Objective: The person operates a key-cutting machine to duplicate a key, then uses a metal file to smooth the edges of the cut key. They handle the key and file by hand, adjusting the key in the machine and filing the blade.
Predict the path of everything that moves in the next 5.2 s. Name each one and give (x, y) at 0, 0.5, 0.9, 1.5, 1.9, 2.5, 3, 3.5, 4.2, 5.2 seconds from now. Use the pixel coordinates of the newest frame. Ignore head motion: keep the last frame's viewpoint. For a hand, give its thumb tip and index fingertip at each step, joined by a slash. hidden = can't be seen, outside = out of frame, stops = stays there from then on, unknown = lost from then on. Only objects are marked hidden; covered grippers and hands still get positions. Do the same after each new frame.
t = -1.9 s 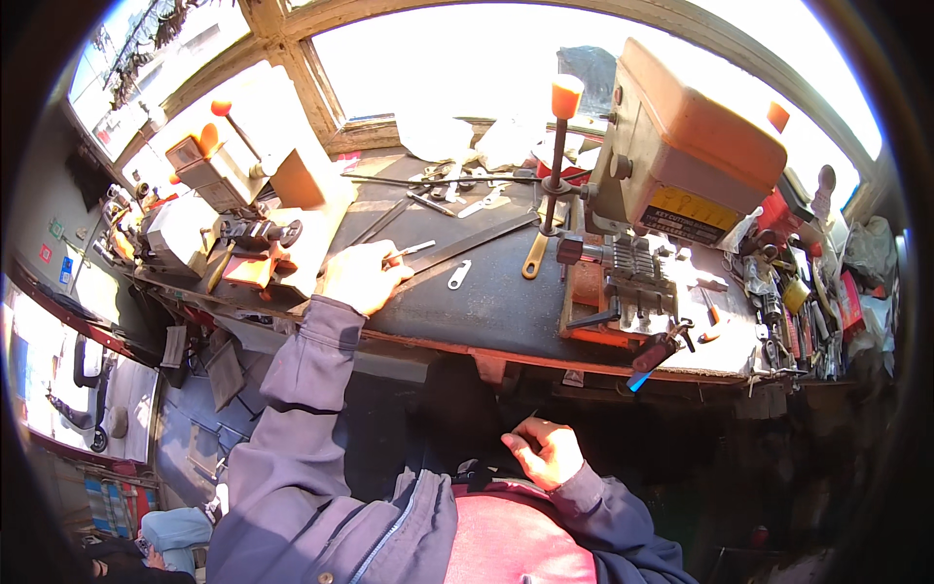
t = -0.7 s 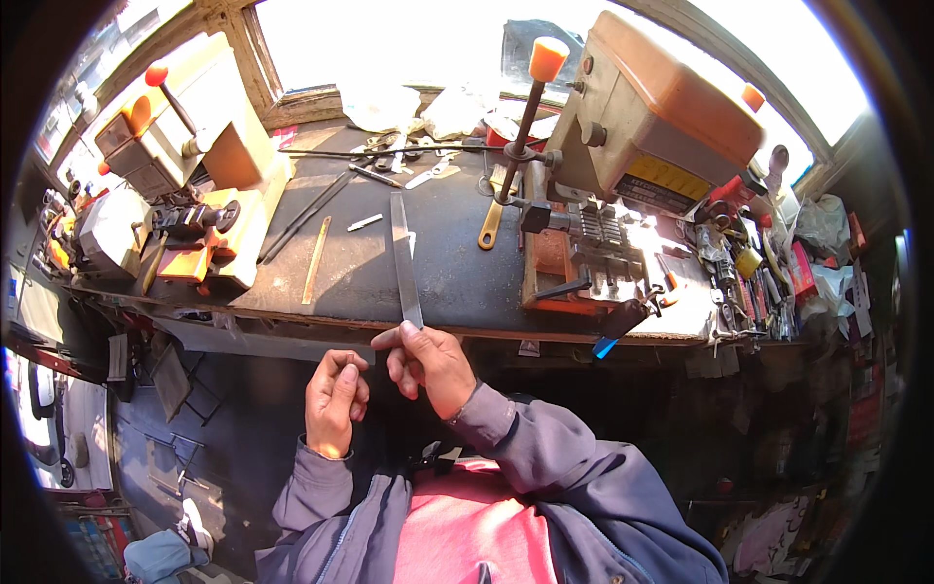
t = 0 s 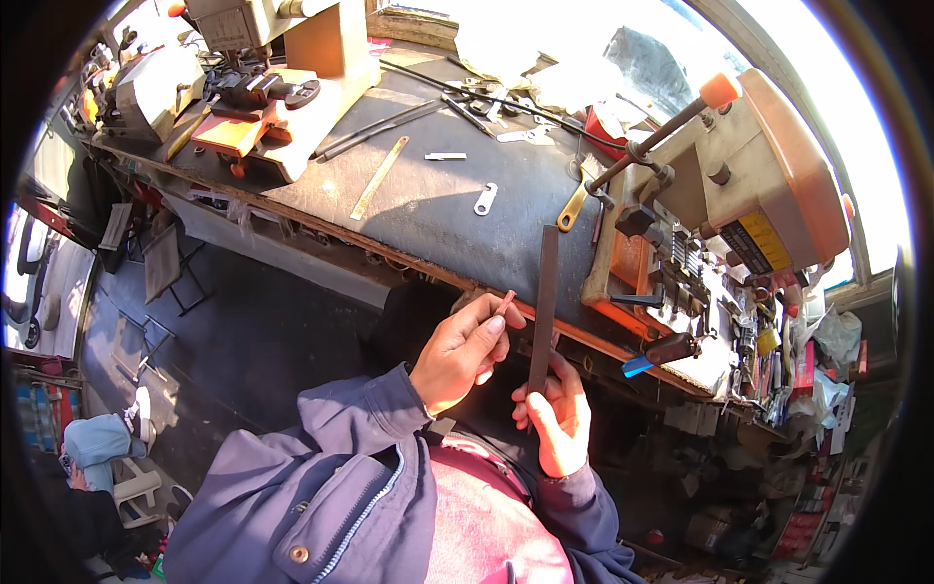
flat metal file: (544, 310) (539, 346) (537, 327) (531, 286) (529, 290) (533, 307) (533, 325) (530, 323) (523, 269) (547, 321)
right hand: (534, 394)/(547, 353) (538, 411)/(558, 358) (545, 396)/(559, 343) (540, 352)/(554, 297) (541, 361)/(550, 310) (545, 376)/(554, 322) (548, 385)/(554, 331) (544, 381)/(550, 329) (518, 329)/(536, 280) (543, 388)/(563, 336)

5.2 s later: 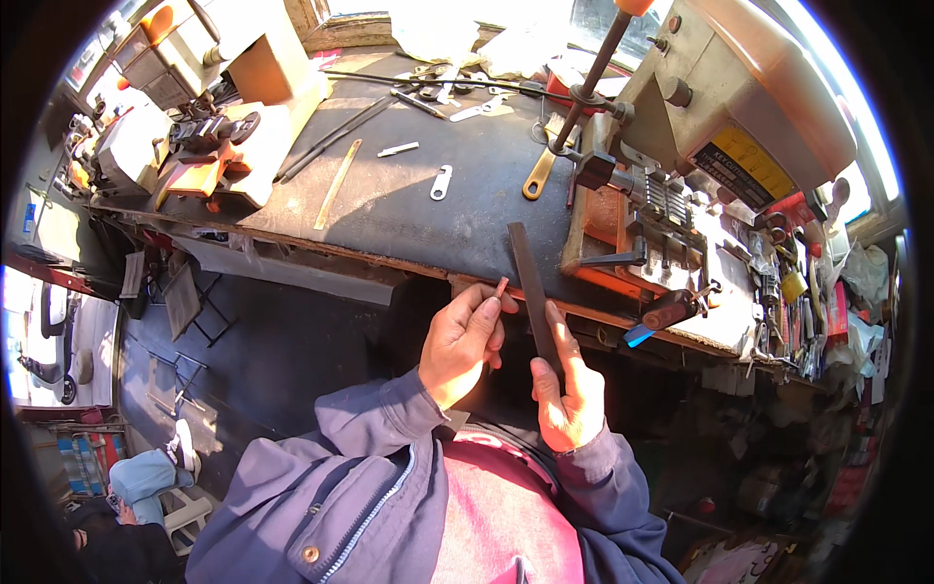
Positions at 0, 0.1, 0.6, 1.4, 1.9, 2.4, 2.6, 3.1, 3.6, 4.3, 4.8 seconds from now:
flat metal file: (534, 298) (533, 306) (523, 282) (508, 254) (530, 264) (523, 313) (516, 277) (522, 263) (513, 275) (509, 269) (532, 262)
small cut key blade: (499, 289) (502, 287) (504, 287) (509, 286) (509, 287) (506, 287) (505, 286) (504, 288) (503, 289) (496, 320) (490, 346)
left hand: (495, 299)/(511, 313) (497, 299)/(513, 312) (504, 298)/(519, 309) (505, 299)/(522, 304) (506, 298)/(523, 303) (501, 297)/(522, 313) (499, 297)/(519, 317) (498, 297)/(512, 321) (495, 297)/(506, 318) (498, 346)/(516, 340) (494, 352)/(502, 356)
right hand: (540, 370)/(554, 311) (544, 380)/(557, 322) (545, 354)/(548, 297) (539, 317)/(537, 264) (547, 334)/(550, 278) (542, 370)/(550, 311) (536, 347)/(542, 291) (537, 329)/(543, 273) (527, 332)/(538, 269) (491, 352)/(502, 330) (501, 337)/(500, 333)

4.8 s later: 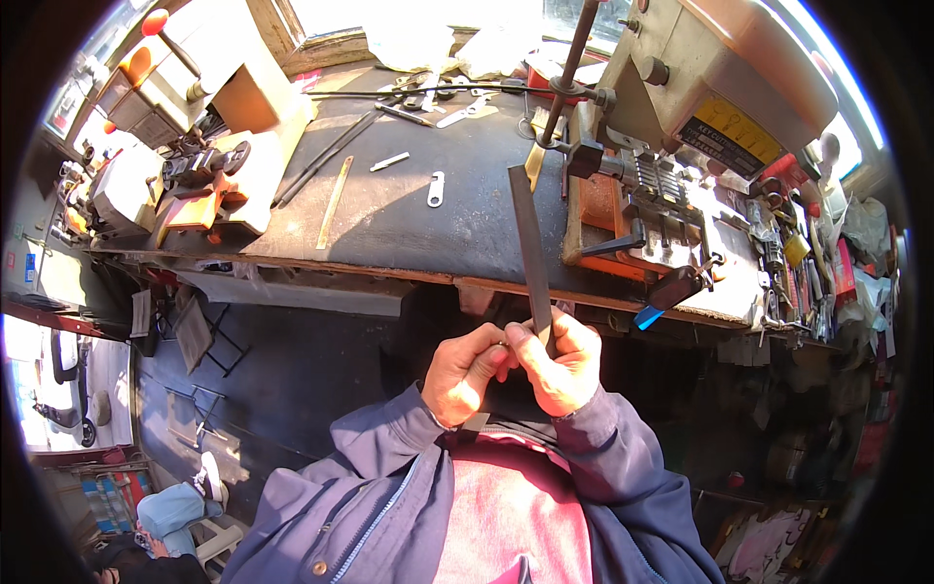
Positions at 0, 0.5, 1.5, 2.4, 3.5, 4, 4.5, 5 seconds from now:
flat metal file: (533, 257) (524, 316) (547, 334) (513, 235) (497, 214) stops
small cut key blade: (502, 345) (482, 278) (482, 279) (488, 298) (541, 336) (647, 253) hidden hidden
left hand: (507, 350)/(515, 354) (480, 289)/(498, 309) (475, 286)/(498, 301) (486, 305)/(498, 318) (589, 326)/(596, 304) (681, 262)/(672, 254) (685, 249)/(669, 257) (684, 244)/(674, 257)
right hand: (512, 335)/(511, 331) (554, 361)/(532, 322) (584, 377)/(552, 344) (520, 299)/(524, 241) (622, 366)/(648, 326) (719, 184)/(693, 198) (699, 186)/(698, 160) (707, 190)/(696, 168)

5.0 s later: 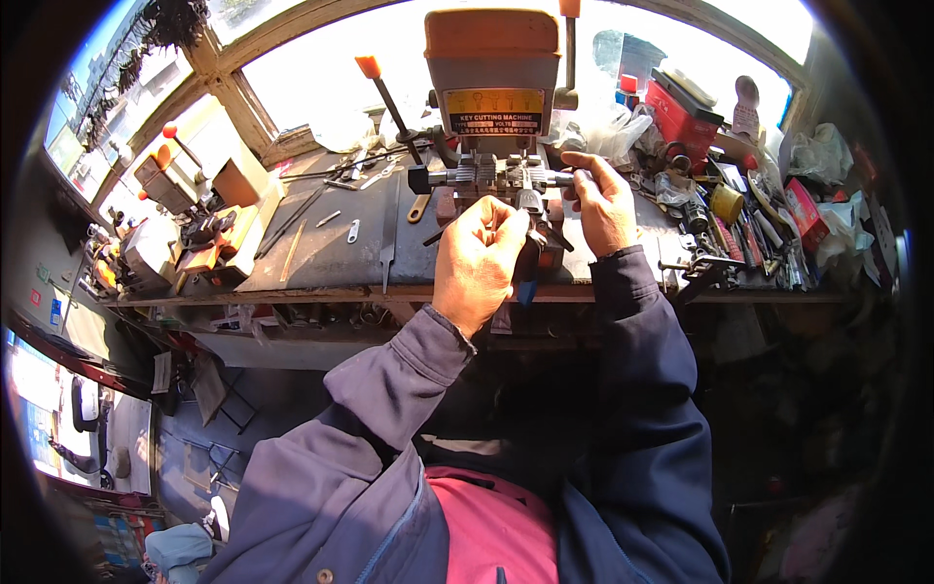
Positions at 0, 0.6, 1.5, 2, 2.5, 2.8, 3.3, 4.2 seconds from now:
key bunch with black fob and blue tag: (527, 260) (483, 409) (414, 424) (413, 420) stops
left hand: (524, 216)/(523, 231) (474, 371)/(472, 382) (400, 446)/(389, 421) (399, 436)/(387, 416) (400, 432)/(391, 407) (396, 431)/(389, 407) (379, 413)/(388, 424) (385, 418)/(387, 400)
right hand: (576, 173)/(563, 159) (500, 373)/(472, 395) (417, 391)/(396, 404) (420, 388)/(397, 401) (423, 390)/(401, 401) (424, 391)/(401, 402) (421, 396)/(411, 408) (410, 414)/(408, 396)

